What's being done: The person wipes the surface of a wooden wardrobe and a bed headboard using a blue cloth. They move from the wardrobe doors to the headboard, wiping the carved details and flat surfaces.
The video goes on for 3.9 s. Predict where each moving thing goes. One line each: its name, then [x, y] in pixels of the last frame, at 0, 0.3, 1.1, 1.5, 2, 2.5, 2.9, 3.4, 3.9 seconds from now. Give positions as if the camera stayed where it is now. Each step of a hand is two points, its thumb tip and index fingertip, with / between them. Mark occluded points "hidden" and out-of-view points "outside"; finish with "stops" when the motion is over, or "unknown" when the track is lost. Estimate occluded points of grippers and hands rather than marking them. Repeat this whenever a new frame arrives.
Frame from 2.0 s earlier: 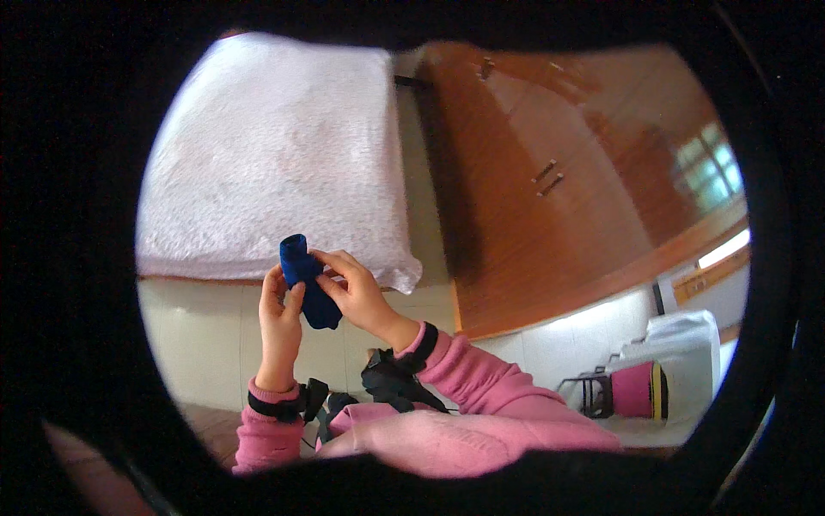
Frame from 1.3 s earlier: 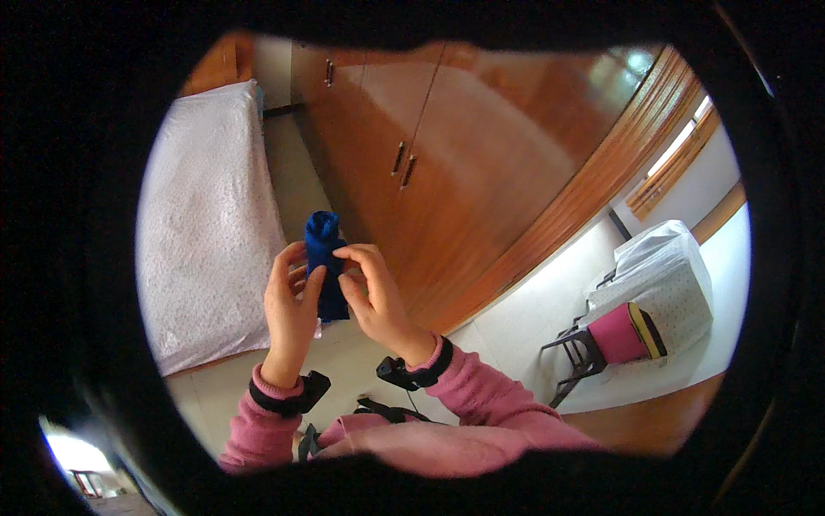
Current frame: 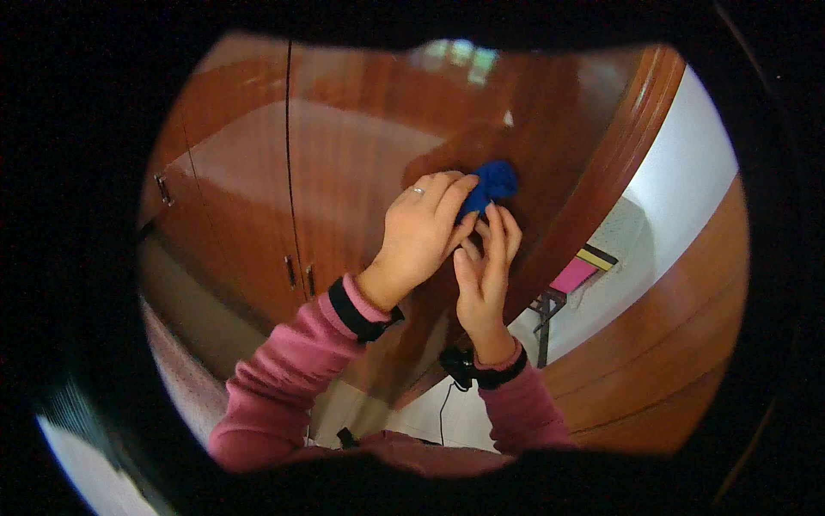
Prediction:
blue cloth: [480, 192] [478, 186] [349, 132] [376, 132] [488, 165] [438, 79] [358, 60] [348, 21] [449, 11]
left hand: [470, 215]/[472, 179] [471, 212]/[484, 178] [356, 134]/[338, 103] [387, 138]/[362, 104] [464, 193]/[496, 156] [429, 102]/[439, 62] [362, 63]/[351, 30] [351, 24]/outside [441, 32]/[448, 1]
right hand: [454, 251]/[489, 202] [461, 246]/[494, 197] [456, 253]/[470, 205] [455, 258]/[467, 212] [497, 246]/[513, 212] [469, 202]/[481, 161] [445, 184]/[445, 146] [449, 164]/[448, 123] [455, 137]/[460, 102]

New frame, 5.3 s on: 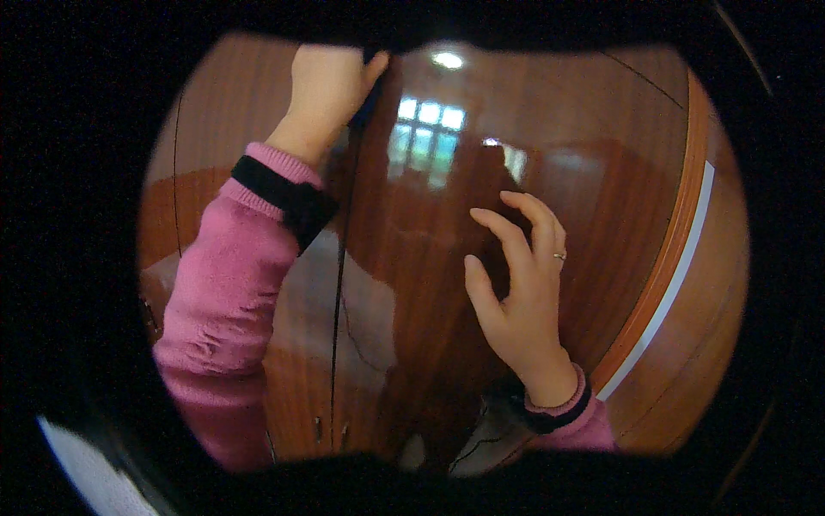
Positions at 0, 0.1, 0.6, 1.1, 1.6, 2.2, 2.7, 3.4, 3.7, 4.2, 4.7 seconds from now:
blue cloth: [369, 98] [355, 101] [317, 106] [361, 157] [323, 181] [224, 221] [191, 266] [249, 352] [206, 322] [176, 307] [153, 314]
left hand: [381, 50]/[372, 30] [355, 54]/[352, 26] [322, 74]/[308, 48] [362, 175]/[359, 132] [326, 191]/[313, 156] [232, 218]/[210, 196] [192, 261]/[173, 246] [260, 356]/[236, 335] [217, 326]/[194, 308] [184, 311]/[167, 293] [156, 311]/[144, 303]
right hand: [475, 263]/[481, 216] [462, 265]/[466, 218] [420, 268]/[420, 225] [404, 154]/[384, 117] [358, 203]/[339, 164] [286, 282]/[266, 240] [255, 351]/[233, 314] [248, 374]/[230, 342] [214, 359]/[198, 326] [160, 320]/[152, 295] [153, 317]/[143, 295]

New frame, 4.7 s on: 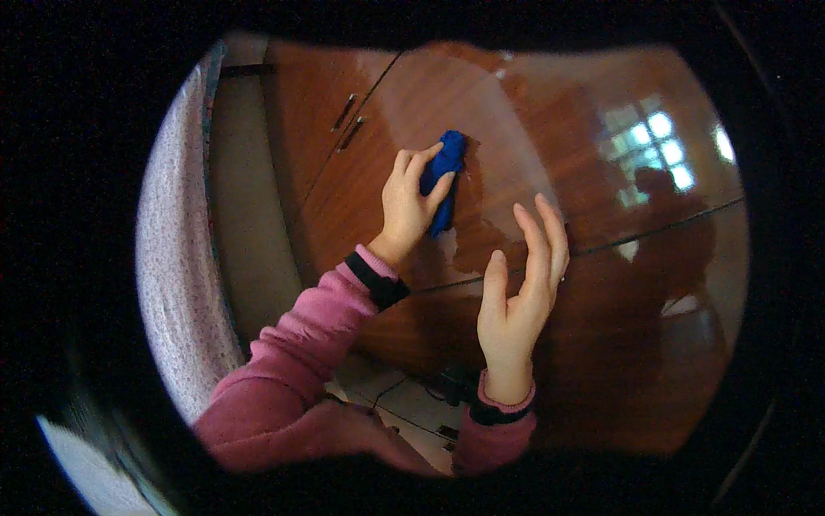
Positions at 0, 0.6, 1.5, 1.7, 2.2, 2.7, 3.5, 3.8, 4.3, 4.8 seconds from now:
blue cloth: [442, 174] [430, 215] [404, 110] [403, 83] [395, 66] [381, 27] [350, 11] [348, 21] outside outside
left hand: [451, 175]/[439, 146] [426, 234]/[414, 183] [403, 127]/[391, 88] [402, 91]/[389, 56] [395, 74]/[386, 45] [382, 34]/[379, 14] [350, 16]/[344, 1] [349, 25]/[344, 10] [341, 1]/outside outside
right hand: [501, 255]/[518, 208] [506, 283]/[533, 237] [405, 103]/[414, 68] [410, 101]/[418, 68] [405, 80]/[415, 44] [368, 31]/[378, 8] [357, 1]/outside outside outside outside

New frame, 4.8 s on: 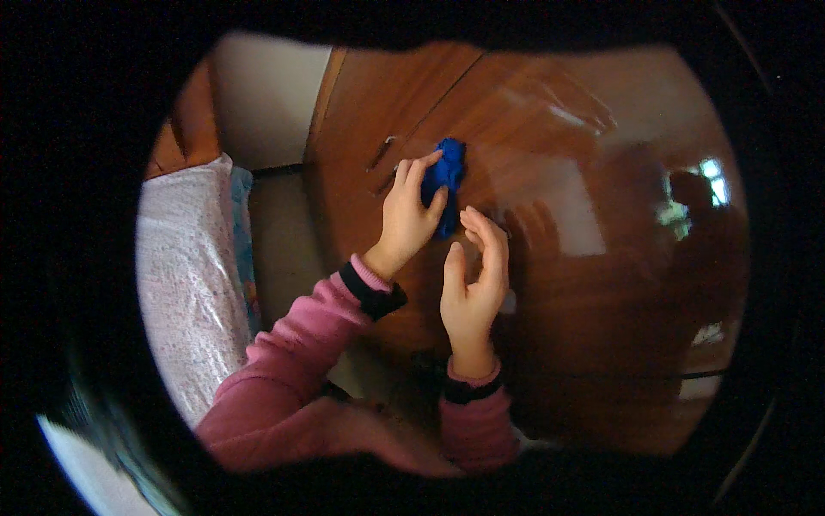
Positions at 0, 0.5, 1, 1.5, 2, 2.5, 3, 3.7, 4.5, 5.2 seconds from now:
blue cloth: [446, 181] [422, 117] [331, 52] [205, 41] [196, 0] [182, 14] [186, 10] [196, 10] [160, 21] [130, 30]
left hand: [442, 191]/[437, 155] [422, 127]/[415, 94] [331, 60]/[325, 38] [207, 44]/[193, 29] [181, 15]/outside [175, 25]/[179, 6] [175, 12]/[181, 2] [181, 18]/outside [161, 33]/[157, 16] [128, 45]/[131, 25]
right hand: [457, 243]/[469, 208] [427, 161]/[433, 127] [329, 51]/[327, 27] [251, 28]/[247, 6] [250, 11]/outside [193, 17]/outside [196, 13]/[195, 1] [202, 13]/[199, 0] [168, 21]/[163, 13] [157, 21]/[153, 15]

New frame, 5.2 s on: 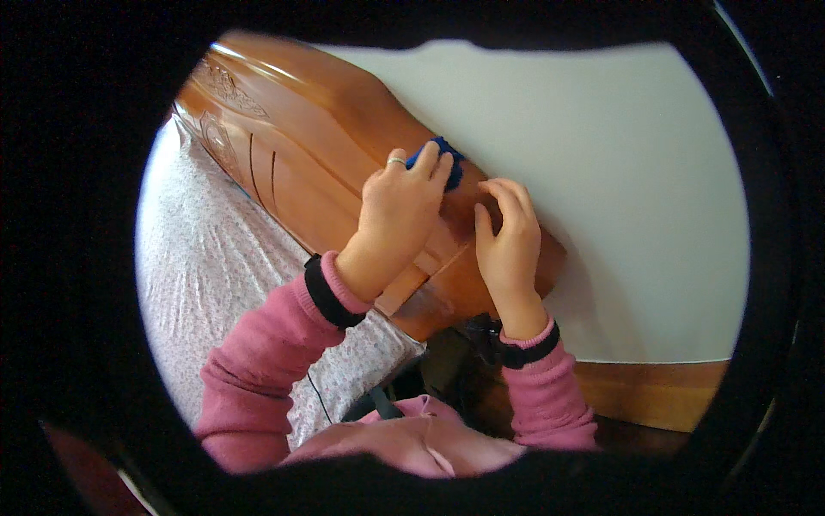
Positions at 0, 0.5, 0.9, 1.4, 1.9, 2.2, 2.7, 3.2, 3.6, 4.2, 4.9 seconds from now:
blue cloth: [438, 165] [402, 133] [365, 90] [305, 61] [268, 44] [246, 43] [224, 66] [252, 92] [243, 84] [235, 93] [286, 133]
left hand: [421, 189]/[444, 155] [398, 157]/[408, 131] [357, 107]/[367, 89] [303, 61]/[306, 49] [266, 45]/[267, 35] [245, 43]/[244, 32] [225, 70]/[215, 60] [258, 105]/[241, 81] [243, 95]/[231, 83] [238, 101]/[226, 89] [298, 153]/[282, 129]
right hand: [484, 205]/[485, 186] [435, 184]/[430, 162] [388, 157]/[382, 134] [327, 139]/[318, 119] [329, 148]/[321, 116] [329, 147]/[318, 114] [330, 149]/[318, 114] [332, 148]/[316, 114] [334, 147]/[318, 114] [327, 152]/[312, 117] [327, 144]/[314, 109]

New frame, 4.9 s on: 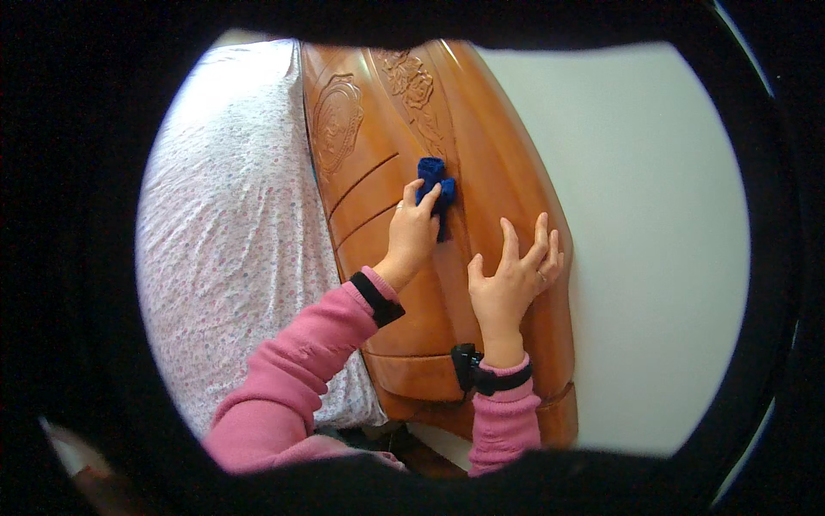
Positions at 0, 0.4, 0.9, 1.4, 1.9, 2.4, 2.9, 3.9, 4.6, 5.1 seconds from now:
blue cloth: [437, 192] [426, 167] [389, 123] [391, 146] [404, 182] [389, 160] [351, 180] [339, 224] [391, 210] [419, 250]
left hand: [432, 218]/[438, 185] [421, 191]/[425, 159] [386, 135]/[386, 111] [388, 162]/[386, 137] [406, 203]/[411, 177] [391, 173]/[388, 157] [352, 185]/[348, 171] [336, 231]/[335, 214] [392, 225]/[390, 201] [423, 266]/[420, 238]
right hand: [487, 256]/[507, 223] [448, 250]/[463, 214] [416, 258]/[421, 227] [425, 276]/[427, 247] [418, 278]/[417, 251] [415, 273]/[412, 248] [416, 277]/[414, 252] [416, 283]/[413, 259] [436, 303]/[436, 280] [449, 332]/[451, 309]

